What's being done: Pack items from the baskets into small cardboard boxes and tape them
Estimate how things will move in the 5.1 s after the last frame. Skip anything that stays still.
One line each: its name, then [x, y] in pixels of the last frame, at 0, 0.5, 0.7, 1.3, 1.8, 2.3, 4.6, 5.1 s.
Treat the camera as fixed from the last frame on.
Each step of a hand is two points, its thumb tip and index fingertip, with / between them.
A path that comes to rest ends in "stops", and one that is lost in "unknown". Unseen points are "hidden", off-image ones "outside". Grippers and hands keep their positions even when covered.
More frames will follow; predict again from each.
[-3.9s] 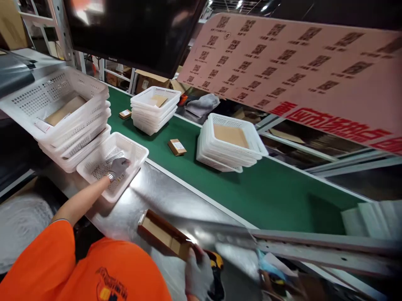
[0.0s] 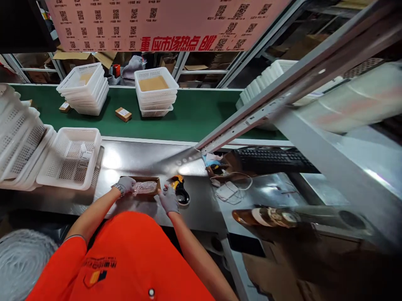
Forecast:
long brown cardboard box: [145, 187] [138, 190] [138, 190] [139, 190] [139, 192] [135, 190] [139, 197] [136, 195]
plastic-wrapped item: [144, 187] [141, 192] [136, 192] [132, 193] [136, 193] [133, 189] hidden hidden
yellow tape dispenser: [179, 191] [179, 191] [179, 191] [179, 191] [179, 191] [179, 191] [149, 201] [144, 198]
right hand: [159, 189]/[160, 187] [145, 196]/[148, 200] [141, 195]/[142, 195] [131, 194]/[130, 193] [142, 205]/[141, 202] [144, 193]/[142, 183] [151, 204]/[146, 199] [145, 205]/[144, 197]

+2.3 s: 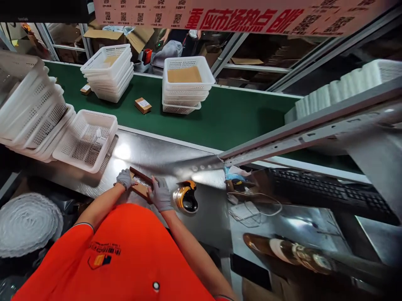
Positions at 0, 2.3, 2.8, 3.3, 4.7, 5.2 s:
long brown cardboard box: [141, 183] [145, 191] [141, 188] [140, 188] [130, 184] [125, 184]
yellow tape dispenser: [185, 198] [155, 197] [149, 193] [148, 192] [161, 207] [151, 205]
left hand: [136, 184]/[128, 173] [140, 177]/[138, 185] [131, 174]/[130, 178] [136, 176]/[131, 181] [143, 203]/[156, 185] [136, 206]/[150, 188]
right hand: [150, 189]/[150, 178] [155, 200]/[151, 194] [149, 200]/[149, 192] [150, 201]/[149, 192] [165, 219]/[161, 209] [156, 212]/[152, 204]

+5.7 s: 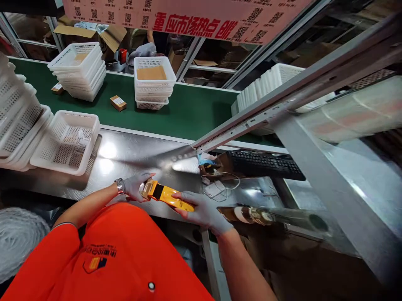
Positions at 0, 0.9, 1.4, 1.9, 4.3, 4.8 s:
long brown cardboard box: [144, 189] [116, 187] [128, 191] [129, 179] [136, 166] [136, 166]
yellow tape dispenser: [168, 196] [158, 203] [154, 207] [174, 187] [177, 179] [177, 179]
shipping label: hidden hidden hidden hidden [136, 176] [139, 166]
left hand: [146, 201]/[157, 177] [110, 194]/[117, 174] [117, 197]/[121, 177] [123, 189]/[123, 174] [131, 173]/[126, 176] [144, 176]/[143, 175]

